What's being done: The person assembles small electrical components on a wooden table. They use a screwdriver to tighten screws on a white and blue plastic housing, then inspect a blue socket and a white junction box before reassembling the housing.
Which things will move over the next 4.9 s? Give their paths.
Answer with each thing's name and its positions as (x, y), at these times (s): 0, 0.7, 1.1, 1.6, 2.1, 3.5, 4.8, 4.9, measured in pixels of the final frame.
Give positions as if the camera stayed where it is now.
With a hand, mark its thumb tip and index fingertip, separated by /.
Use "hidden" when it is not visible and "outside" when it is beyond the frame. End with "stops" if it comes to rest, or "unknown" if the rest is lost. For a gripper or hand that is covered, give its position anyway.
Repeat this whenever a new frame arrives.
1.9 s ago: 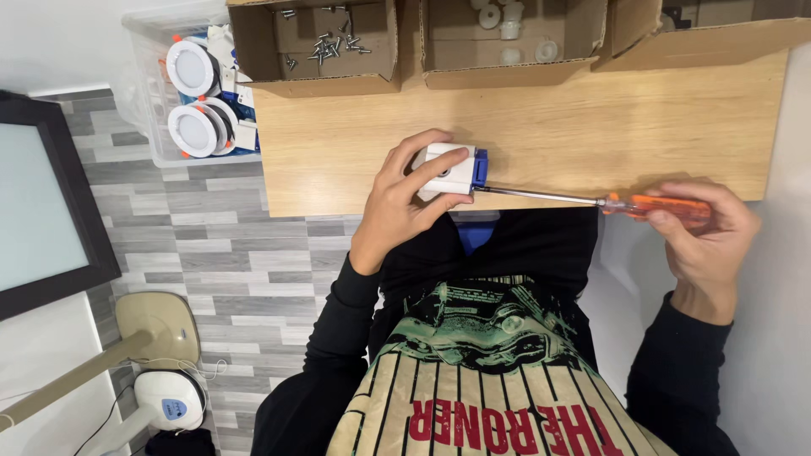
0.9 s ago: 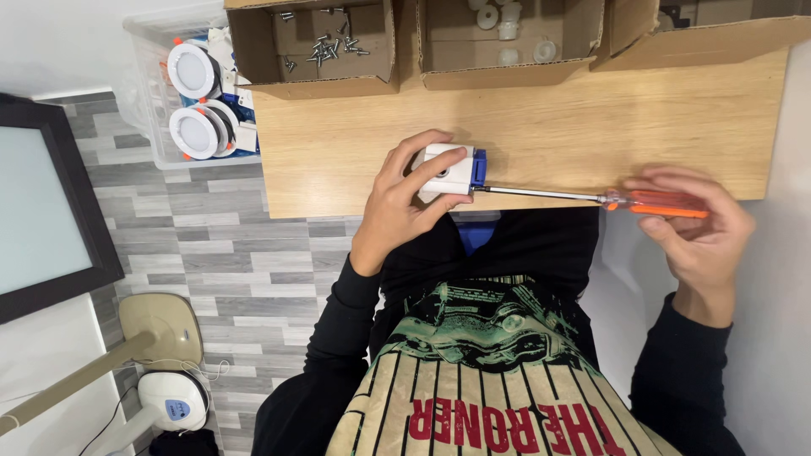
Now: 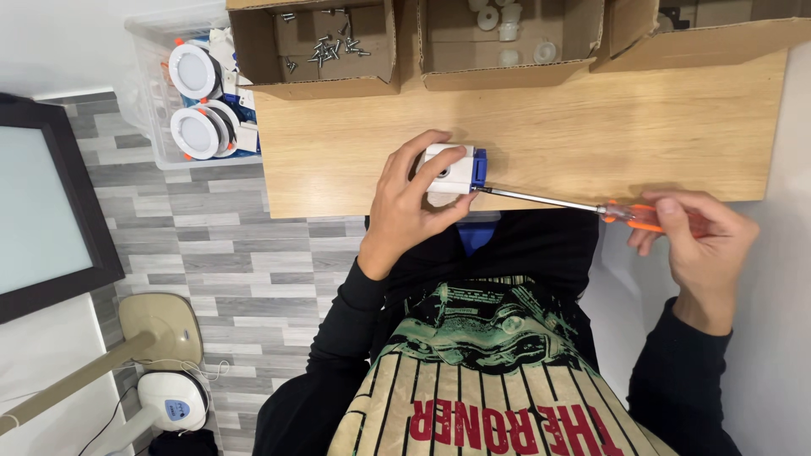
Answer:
orange-handled screwdriver: (602, 210) (602, 208) (605, 200) (606, 202) (605, 205) (627, 201) (614, 198) (614, 198)
left hand: (473, 187)/(460, 152) (472, 183)/(459, 150) (471, 184)/(460, 151) (471, 185)/(460, 150) (471, 184)/(460, 151) (348, 50)/(349, 43) (480, 194)/(475, 164) (481, 195)/(476, 163)
right hand: (661, 198)/(649, 199) (659, 199)/(649, 195) (642, 220)/(665, 196) (648, 220)/(667, 206) (650, 216)/(660, 202) (673, 229)/(701, 228) (685, 207)/(691, 199) (683, 206)/(688, 196)

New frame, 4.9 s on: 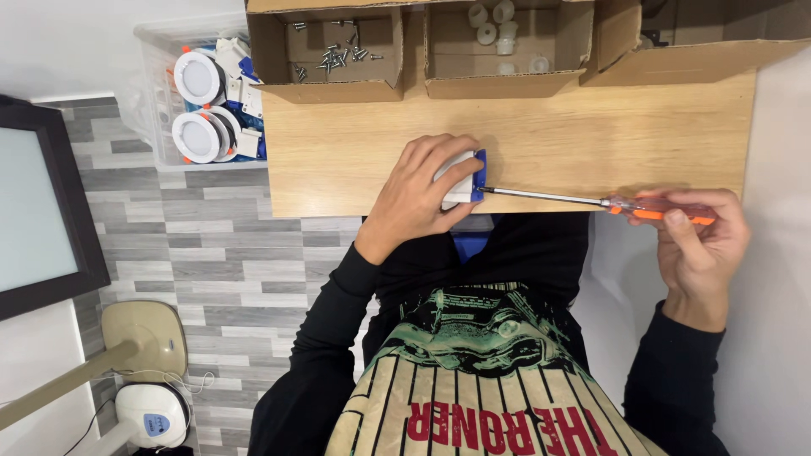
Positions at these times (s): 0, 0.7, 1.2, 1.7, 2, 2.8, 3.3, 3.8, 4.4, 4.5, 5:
orange-handled screwdriver: (606, 203) (600, 200) (598, 205) (594, 205) (591, 210) (590, 214) (593, 205) (595, 205) (594, 208) stops
right hand: (670, 210)/(674, 201) (664, 202)/(663, 196) (652, 210)/(646, 198) (639, 228)/(647, 211) (645, 210)/(640, 204) (639, 206)/(637, 214) (646, 209)/(641, 194) (639, 217)/(648, 205) (636, 215)/(640, 202) (631, 220)/(641, 204) (653, 196)/(637, 194)

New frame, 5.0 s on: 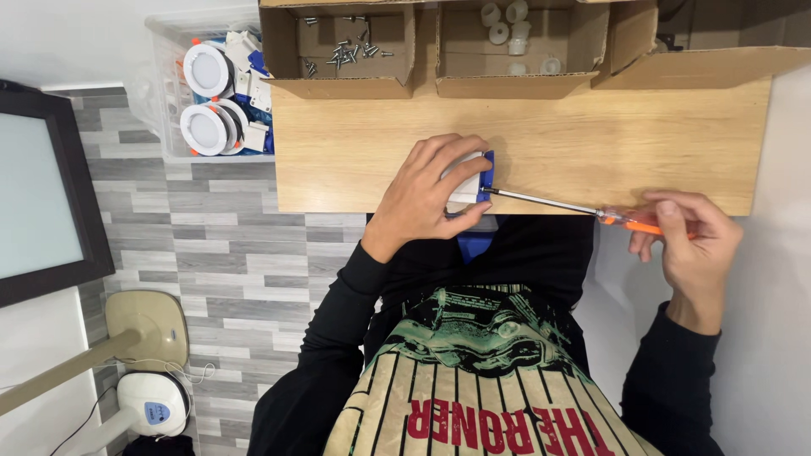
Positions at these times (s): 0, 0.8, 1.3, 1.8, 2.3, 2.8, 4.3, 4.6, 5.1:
orange-handled screwdriver: (599, 214) (601, 216) (605, 207) (605, 206) (608, 212) (623, 210) (626, 207) (620, 209) (614, 210)
left hand: (491, 201)/(487, 164) (482, 193)/(485, 166) (484, 191)/(488, 165) (483, 193)/(487, 166) (486, 192)/(488, 167) (485, 178)/(484, 172) (496, 198)/(490, 177) (491, 202)/(493, 182) (488, 204)/(498, 184)
right hand: (661, 201)/(646, 198) (653, 204)/(645, 200) (657, 225)/(658, 192) (651, 220)/(666, 211) (661, 215)/(652, 209) (685, 222)/(679, 211) (705, 221)/(699, 211) (696, 220)/(690, 210) (686, 218)/(677, 211)

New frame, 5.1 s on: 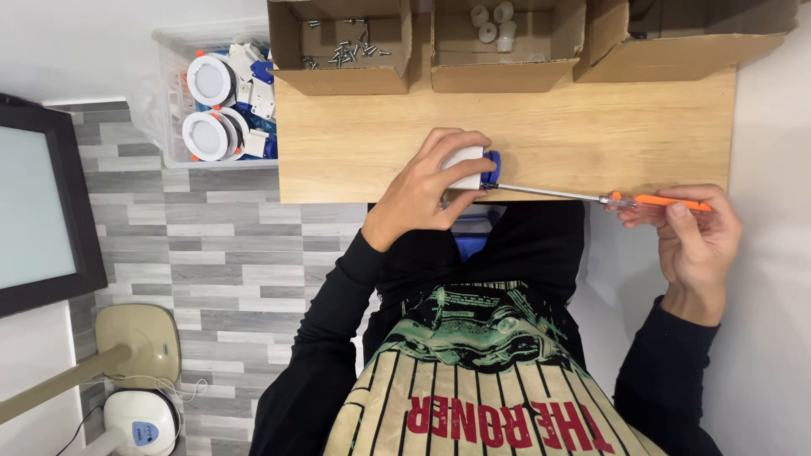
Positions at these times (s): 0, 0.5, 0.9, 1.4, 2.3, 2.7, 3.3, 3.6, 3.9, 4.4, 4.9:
orange-handled screwdriver: (604, 199) (596, 200) (599, 205) stops
left hand: (483, 189)/(493, 169) (482, 190)/(498, 175) (483, 201)/(497, 186) (480, 199)/(497, 184) (480, 199)/(496, 181) (480, 201)/(496, 185) (479, 196)/(495, 181) stops
right hand: (673, 202)/(664, 197) (649, 207)/(641, 207) (635, 229)/(647, 212) (643, 216)/(637, 204) (638, 221)/(644, 212) (654, 217)/(637, 208) (653, 206)/(640, 195) (641, 219)/(646, 211) (634, 242)/(647, 199) (628, 227)/(650, 217) (640, 217)/(653, 206)

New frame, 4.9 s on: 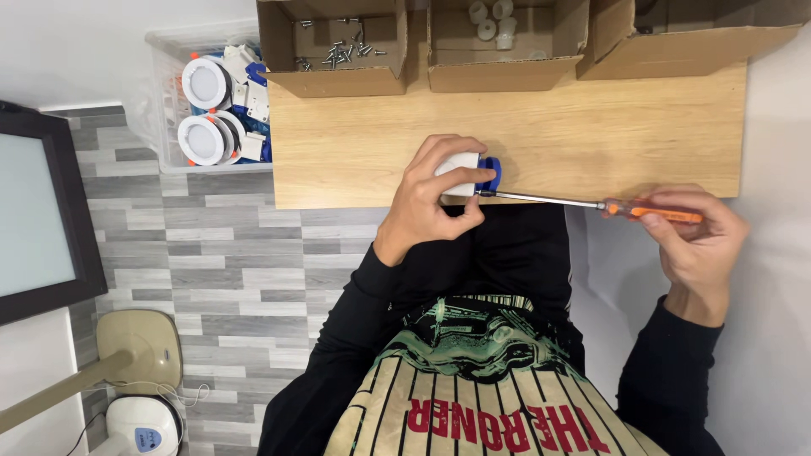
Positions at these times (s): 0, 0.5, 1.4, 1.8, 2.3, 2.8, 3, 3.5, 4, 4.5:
orange-handled screwdriver: (601, 205) (599, 207) (604, 212) (612, 213) (624, 212) (626, 188) (628, 192) (613, 200) (603, 197) (597, 199)
left hand: (472, 192)/(492, 176) (472, 191)/(493, 177) (482, 190)/(494, 175) (491, 190)/(489, 192) (365, 31)/(342, 57) (494, 200)/(476, 149) (497, 196)/(478, 149) (494, 188)/(483, 171) (489, 182)/(488, 169) (487, 182)/(496, 169)
right hand: (643, 212)/(657, 201) (644, 214)/(651, 208) (645, 229)/(656, 228) (654, 233)/(667, 233) (668, 233)/(684, 237) (674, 215)/(690, 210) (693, 212)/(699, 203) (683, 213)/(684, 206) (669, 206)/(671, 199) (651, 203)/(648, 203)

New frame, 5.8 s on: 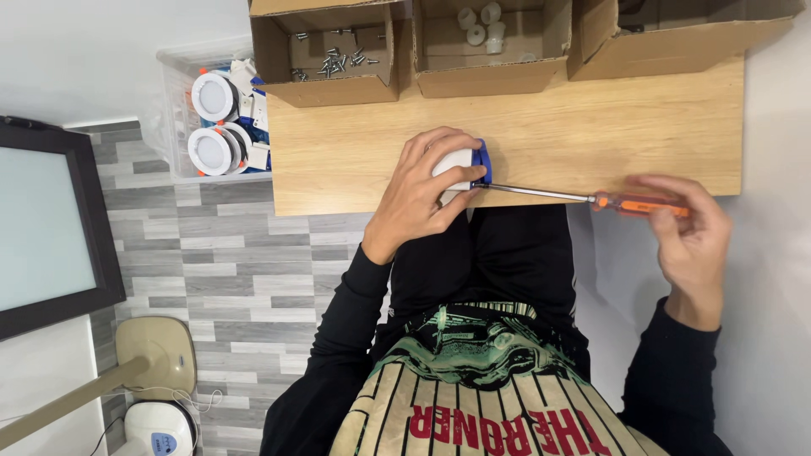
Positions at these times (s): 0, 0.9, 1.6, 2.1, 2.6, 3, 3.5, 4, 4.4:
orange-handled screwdriver: (590, 199) (592, 203) (595, 204) (595, 197) (598, 198) (595, 201) (597, 202) (602, 202) (609, 205)
right hand: (653, 203)/(643, 183) (650, 189)/(639, 197) (656, 188)/(642, 190) (637, 214)/(655, 190) (642, 211)/(663, 195) (650, 194)/(646, 182) (640, 221)/(648, 210) (641, 225)/(655, 219) (653, 227)/(667, 225)

